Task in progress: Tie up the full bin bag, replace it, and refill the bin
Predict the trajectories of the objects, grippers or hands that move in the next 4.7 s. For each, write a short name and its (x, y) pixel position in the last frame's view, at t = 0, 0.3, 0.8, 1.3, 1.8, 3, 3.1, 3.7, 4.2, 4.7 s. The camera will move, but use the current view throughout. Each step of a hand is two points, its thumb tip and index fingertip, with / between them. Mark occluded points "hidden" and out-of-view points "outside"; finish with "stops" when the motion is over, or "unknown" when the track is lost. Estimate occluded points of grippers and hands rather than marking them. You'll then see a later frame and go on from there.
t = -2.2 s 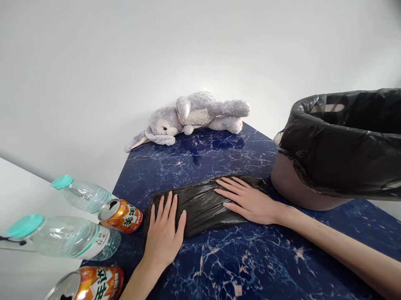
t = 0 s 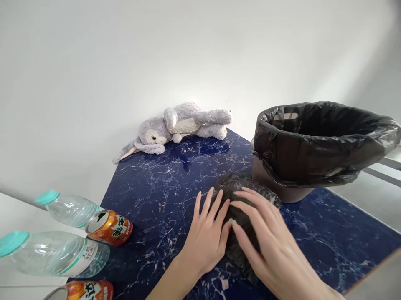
folded black bin bag: (243, 221) (240, 223) (234, 227) (216, 221) (207, 216) (202, 214) (201, 214) (201, 195) (212, 172) (236, 158)
left hand: (227, 224)/(232, 199) (219, 220)/(217, 194) (230, 237)/(239, 209) (206, 239)/(206, 210) (205, 243)/(204, 214) (180, 223)/(181, 206) (180, 223)/(180, 206) (171, 216)/(173, 208) (168, 216)/(171, 208) (169, 218)/(174, 211)
right hand: (237, 227)/(232, 206) (229, 220)/(228, 194) (229, 229)/(219, 203) (211, 225)/(200, 202) (225, 243)/(218, 235) (194, 230)/(188, 208) (194, 230)/(188, 208) (189, 224)/(189, 200) (195, 200)/(201, 184) (216, 171)/(225, 164)

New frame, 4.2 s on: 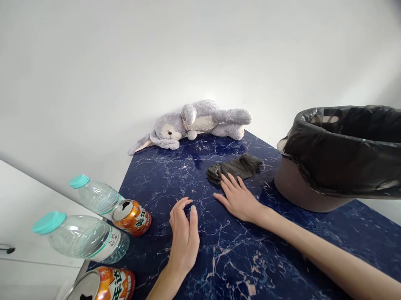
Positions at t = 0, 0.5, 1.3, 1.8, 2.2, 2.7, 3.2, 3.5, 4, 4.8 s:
folded black bin bag: (234, 169) (258, 157) (276, 151) stops
small bin with black liner: (338, 157) (338, 157) (327, 160) (214, 176) (213, 176) (208, 180) (195, 184) (193, 185) (194, 185) (190, 182)
left hand: (192, 209)/(192, 202) (193, 211)/(195, 205) (196, 211)/(197, 206) (186, 207)/(184, 199) (185, 206)/(183, 198) (185, 206)/(183, 198) (185, 212)/(180, 201) (190, 215)/(189, 208) (194, 217)/(194, 213) (191, 214)/(190, 215)
right hand: (215, 196)/(219, 181) (235, 169)/(243, 163) (341, 157)/(339, 155) (245, 193)/(239, 185) (242, 202)/(258, 142) (241, 219)/(230, 185) (238, 219)/(227, 186) stops

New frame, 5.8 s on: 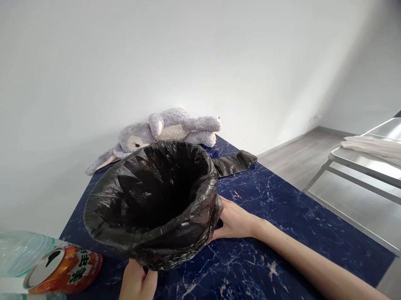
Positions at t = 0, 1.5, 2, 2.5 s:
small bin with black liner: (157, 204) (175, 202) (187, 203) (194, 203)
left hand: (161, 249)/(148, 233) (157, 246)/(150, 230) (157, 256)/(149, 236) (155, 259)/(147, 239)
right hand: (204, 245)/(194, 206) (207, 249)/(199, 216) outside unknown

